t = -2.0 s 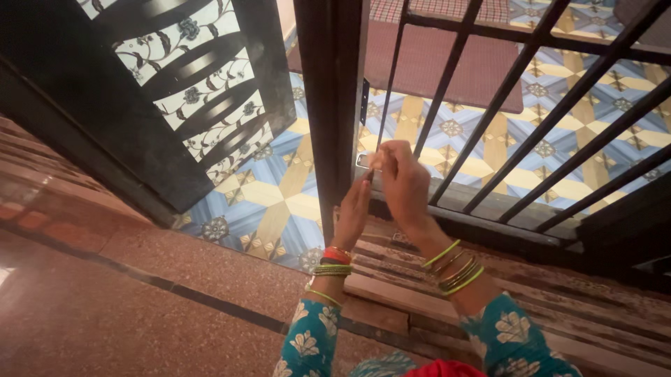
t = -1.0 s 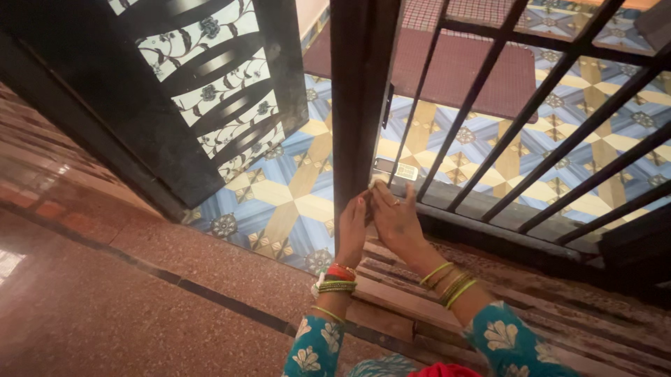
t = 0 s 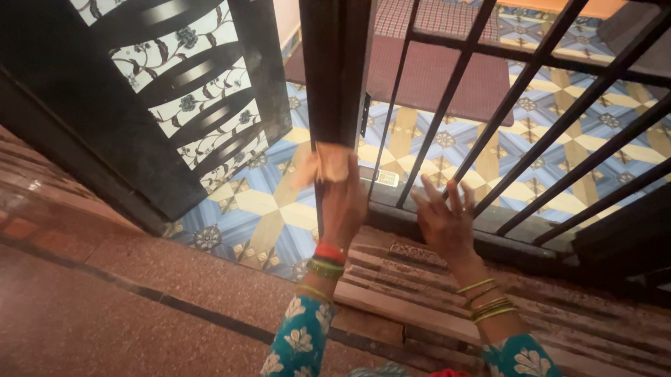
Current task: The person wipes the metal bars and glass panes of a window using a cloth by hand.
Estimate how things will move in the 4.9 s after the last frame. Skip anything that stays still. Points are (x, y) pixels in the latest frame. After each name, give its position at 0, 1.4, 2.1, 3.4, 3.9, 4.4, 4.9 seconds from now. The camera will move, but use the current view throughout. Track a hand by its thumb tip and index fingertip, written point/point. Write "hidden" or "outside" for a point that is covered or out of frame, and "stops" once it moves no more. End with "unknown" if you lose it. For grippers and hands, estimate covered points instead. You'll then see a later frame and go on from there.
small beige cloth: (325, 163) (339, 101) (344, 89) (360, 170) (352, 202) (321, 140) (339, 177)
left hand: (360, 183)/(351, 155) (348, 119)/(336, 94) (345, 105)/(335, 75) (358, 189)/(359, 175) (345, 223)/(357, 205) (342, 151)/(322, 136) (345, 184)/(347, 181)

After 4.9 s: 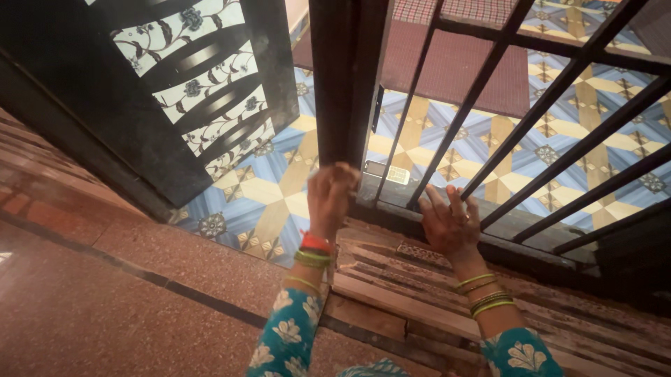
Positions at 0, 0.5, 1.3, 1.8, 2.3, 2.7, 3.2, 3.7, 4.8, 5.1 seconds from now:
small beige cloth: (344, 173) (316, 188) (312, 144) (313, 150) (313, 157) (325, 136) (338, 139) (341, 187) (366, 96) (384, 9)
left hand: (350, 179)/(352, 177) (316, 184)/(314, 182) (310, 144)/(314, 132) (294, 9)/outside (321, 166)/(315, 152) (349, 154)/(316, 130) (363, 163)/(355, 136) (364, 205)/(350, 184) (375, 125)/(386, 98) (379, 41)/(395, 27)

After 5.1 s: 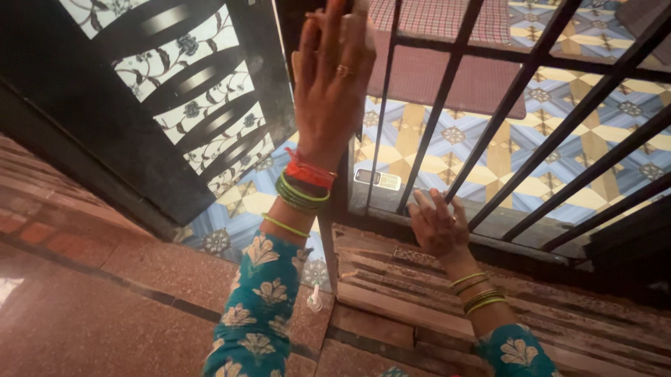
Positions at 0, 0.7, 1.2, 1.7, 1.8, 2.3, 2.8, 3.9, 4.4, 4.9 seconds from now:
small beige cloth: (351, 23) (341, 192) (344, 200) (354, 191) (356, 190) (364, 156) (384, 0) (372, 202) (394, 182) (427, 73)
left hand: (350, 53)/(363, 39) (359, 211)/(357, 194) (351, 215)/(350, 197) (370, 207)/(346, 181) (365, 200)/(344, 173) (366, 157)/(358, 140) (375, 37)/outside (374, 216)/(356, 195) (397, 186)/(391, 168) (433, 61)/(429, 58)
right hand: (412, 210)/(413, 205) (412, 209)/(412, 204) (404, 215)/(401, 206) (398, 218)/(394, 204) (399, 217)/(394, 204) (401, 218)/(395, 202) (402, 220)/(397, 204) (400, 216)/(396, 200) (409, 230)/(404, 213) (415, 238)/(411, 223)

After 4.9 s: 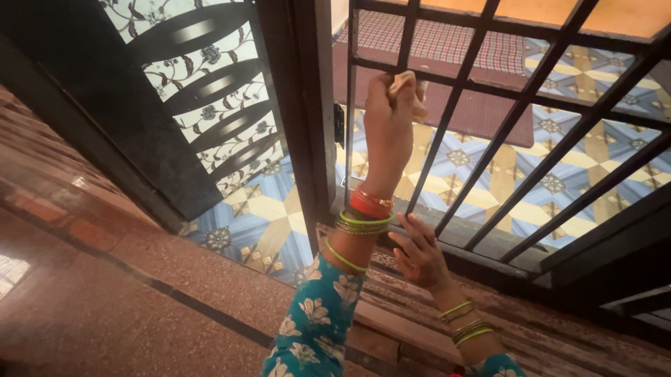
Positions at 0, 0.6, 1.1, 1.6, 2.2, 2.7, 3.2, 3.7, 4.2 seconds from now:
small beige cloth: (407, 92) (371, 205) (384, 218) (407, 208) (446, 131) (405, 218) (408, 219) (448, 231) (508, 120)
left hand: (411, 82)/(409, 79) (374, 214)/(370, 194) (388, 227)/(388, 210) (408, 213)/(403, 194) (452, 137)/(436, 131) (395, 228)/(399, 218) (399, 222)/(400, 213) (446, 231)/(443, 224) (440, 228)/(439, 214)
right hand: (396, 248)/(392, 233) (410, 248)/(405, 236) (423, 253)/(420, 233) (421, 259)/(415, 240) (420, 257)/(417, 247) (420, 256)/(419, 248) (420, 258)/(419, 247) (446, 233)/(456, 224) (512, 112)/(520, 120)

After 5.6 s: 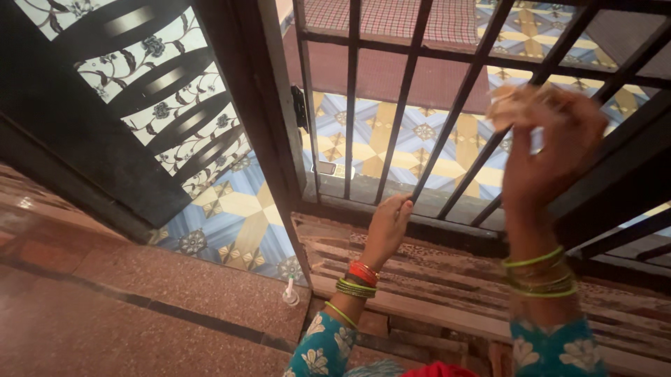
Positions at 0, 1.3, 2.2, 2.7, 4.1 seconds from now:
small beige cloth: (512, 105) (486, 203) (513, 177) (471, 215) (501, 219)
right hand: (520, 99)/(527, 101) (482, 203)/(489, 201) (491, 184)/(500, 190) (467, 232)/(460, 222) (503, 241)/(493, 225)

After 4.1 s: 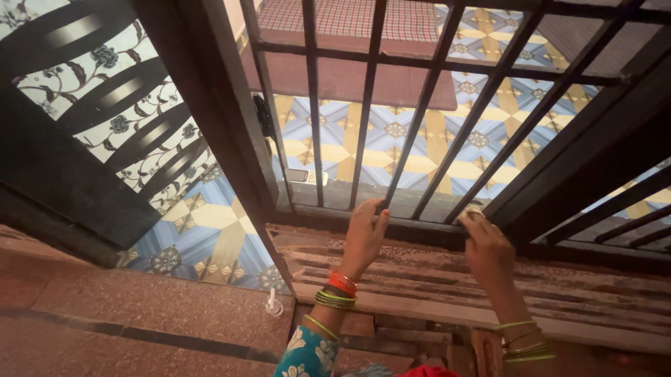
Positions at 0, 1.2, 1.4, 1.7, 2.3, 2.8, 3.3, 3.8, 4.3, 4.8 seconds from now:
small beige cloth: (471, 213) (652, 64) (576, 142) (502, 208) (477, 236) (454, 243) (455, 235) (449, 223) hidden hidden
left hand: (387, 211)/(382, 199) (388, 214)/(382, 200) (389, 213)/(381, 198) (390, 213)/(379, 197) (390, 212)/(380, 198) (388, 213)/(380, 198) (392, 215)/(383, 199) (393, 217)/(384, 197) (399, 223)/(387, 198) (298, 223)/(288, 206)
right hand: (474, 233)/(464, 219) (658, 80)/(647, 76) (574, 147)/(585, 126) (483, 217)/(491, 210) (479, 230)/(489, 220) (458, 244)/(465, 240) (460, 244)/(468, 240) (436, 240)/(437, 226) (403, 225)/(408, 214) (319, 233)/(320, 205)

